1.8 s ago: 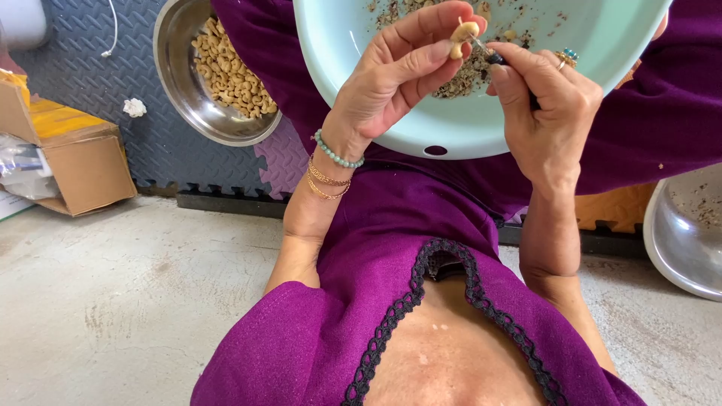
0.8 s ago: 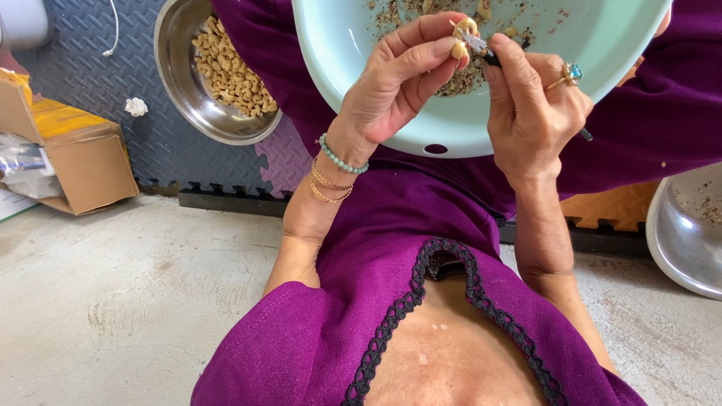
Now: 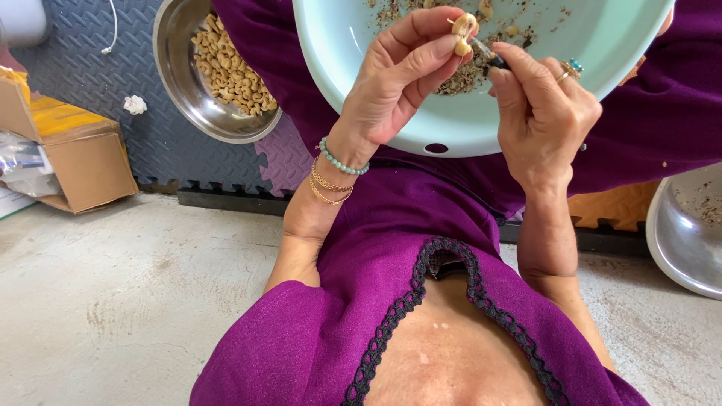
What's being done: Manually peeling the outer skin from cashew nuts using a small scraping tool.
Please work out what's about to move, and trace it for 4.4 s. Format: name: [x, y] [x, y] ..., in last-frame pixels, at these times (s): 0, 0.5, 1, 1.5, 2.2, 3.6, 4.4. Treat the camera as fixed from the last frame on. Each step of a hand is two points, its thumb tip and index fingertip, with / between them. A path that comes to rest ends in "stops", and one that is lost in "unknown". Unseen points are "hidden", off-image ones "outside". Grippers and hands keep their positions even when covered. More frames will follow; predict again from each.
small black-handled scraping knife: [496, 61] [496, 58] [512, 38] [519, 43] [496, 72] [487, 75] [487, 76]
cashew nut: [464, 32] [462, 32] [465, 48] [475, 62] [460, 47] [461, 40] [463, 40]
left hand: [447, 48]/[458, 14] [447, 47]/[455, 19] [450, 63]/[467, 36] [462, 66]/[469, 37] [445, 52]/[459, 30] [454, 47]/[465, 23] [454, 45]/[470, 21]
right hand: [496, 69]/[499, 46] [494, 65]/[502, 43] [510, 50]/[533, 24] [490, 47]/[503, 46] [496, 75]/[494, 52] [487, 79]/[479, 63] [488, 80]/[480, 65]

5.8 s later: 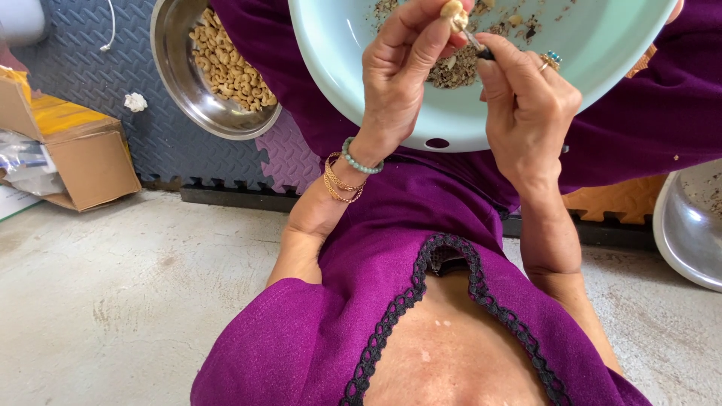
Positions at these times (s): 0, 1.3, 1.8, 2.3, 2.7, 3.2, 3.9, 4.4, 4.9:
small black-handled scraping knife: [484, 52] [500, 45] [490, 51] [486, 44] [513, 31] [492, 54] [504, 38] [496, 45] [497, 45]
cashew nut: [455, 15] [463, 11] [461, 13] [459, 12] [460, 14] [463, 19] [460, 22] [461, 26] [469, 24]
left hand: [445, 29]/[451, 5] [448, 24]/[453, 3] [448, 26]/[452, 0] [444, 16]/[454, 12] [443, 20]/[451, 3] [449, 26]/outside [447, 22]/[460, 9] [445, 25]/[460, 10] [455, 42]/[472, 12]
right hand: [482, 60]/[480, 36] [503, 53]/[498, 29] [490, 56]/[490, 35] [483, 53]/[498, 25] [512, 40]/[522, 12] [491, 61]/[494, 37] [503, 44]/[512, 20] [499, 49]/[493, 34] [500, 51]/[494, 34]

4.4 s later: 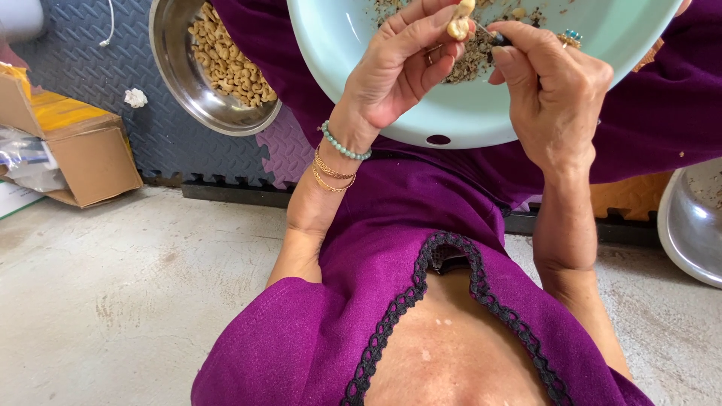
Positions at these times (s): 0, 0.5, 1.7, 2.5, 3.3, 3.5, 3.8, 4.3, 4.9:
small black-handled scraping knife: [498, 39] [498, 40] [484, 38] [492, 35] [487, 40] [486, 39] [507, 33] [500, 44] [577, 9]
cashew nut: [461, 20] [469, 18] [456, 14] [458, 12] [464, 13] [462, 13] [460, 12] [445, 13] hidden
left hand: [445, 19]/[461, 4] [455, 37]/[473, 6] [449, 33]/[459, 4] [449, 31]/[459, 6] [455, 35]/[462, 3] [455, 35]/[460, 3] [455, 32]/outside [442, 35]/[450, 2] [208, 50]/[174, 27]
right hand: [500, 44]/[494, 28] [501, 47]/[496, 28] [479, 46]/[495, 18] [496, 42]/[489, 27] [486, 45]/[489, 24] [481, 49]/[491, 21] [507, 44]/[500, 22] [485, 53]/[487, 24] [572, 23]/outside

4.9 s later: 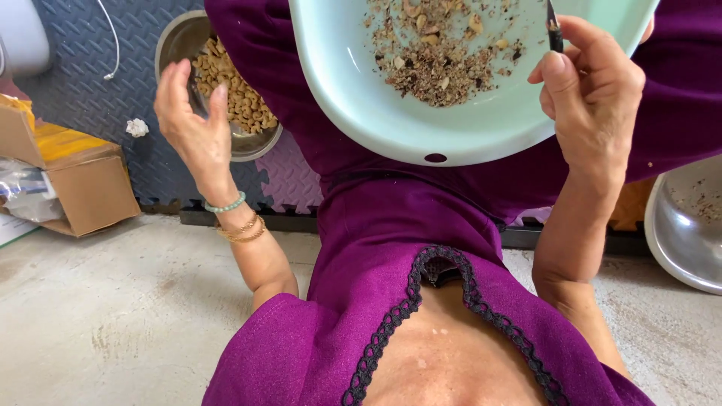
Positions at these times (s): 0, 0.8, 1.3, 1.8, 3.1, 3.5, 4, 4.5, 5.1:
small black-handled scraping knife: [555, 39] [594, 29] [597, 28] outside [480, 8] [474, 11] [473, 21] [505, 10] [506, 15]
cashew nut: hidden hidden hidden outside outside outside outside [457, 11] [458, 22]
right hand: [552, 52]/[550, 22] [587, 43]/[576, 23] [583, 43]/[568, 24] outside [485, 12]/outside [482, 16]/outside [480, 25]/[471, 2] [473, 7]/outside [474, 21]/[471, 5]

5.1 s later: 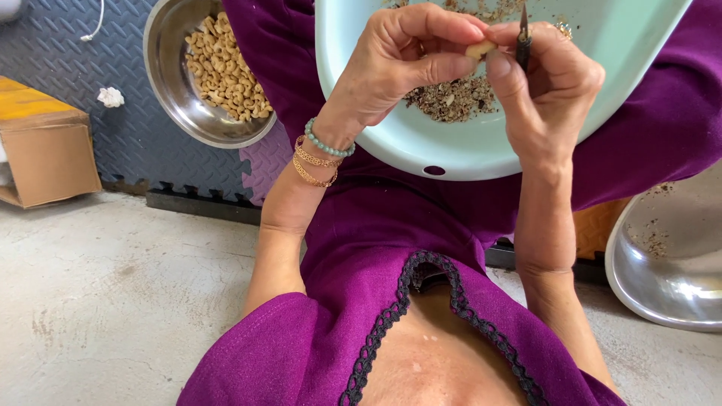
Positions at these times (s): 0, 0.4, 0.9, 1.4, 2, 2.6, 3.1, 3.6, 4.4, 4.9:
small black-handled scraping knife: [523, 51] [528, 45] [491, 58] [480, 54] [475, 66] [483, 64] [497, 46] [508, 57] [498, 69] [476, 82]
cashew nut: [479, 50] [476, 43] [469, 23] [458, 26] [451, 32] [452, 43] [454, 52] [460, 61] [462, 60] [449, 59]
left hand: [471, 67]/[476, 37] [471, 62]/[476, 31] [467, 51]/[463, 17] [457, 48]/[454, 24] [446, 54]/[443, 26] [447, 62]/[446, 38] [447, 71]/[450, 42] [453, 73]/[466, 42] [451, 69]/[460, 41] [443, 78]/[451, 37]
right hand: [494, 51]/[492, 36] [511, 58]/[509, 33] [493, 65]/[490, 42] [482, 63]/[486, 38] [475, 74]/[473, 53] [485, 72]/[482, 50] [500, 53]/[489, 37] [473, 56]/[477, 61] [469, 72]/[479, 65] [477, 85]/[474, 64]

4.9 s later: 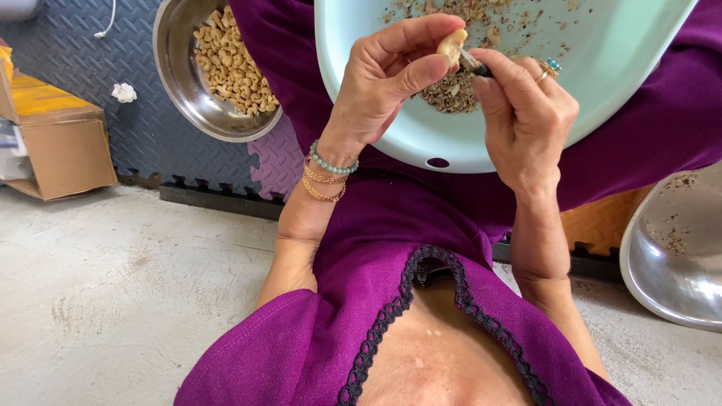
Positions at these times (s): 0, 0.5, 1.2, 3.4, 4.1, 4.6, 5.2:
small black-handled scraping knife: [481, 70] [472, 69] [468, 66] [536, 20] [544, 35] [549, 44] [510, 44]
cashew nut: hidden hidden hidden hidden [507, 13] [503, 34] [485, 10]
right hand: [481, 74]/[478, 51] [469, 73]/[472, 51] [469, 71]/[473, 47] [536, 28]/[531, 8] [515, 44]/[527, 19] [524, 46]/[527, 34] [511, 56]/[518, 23]

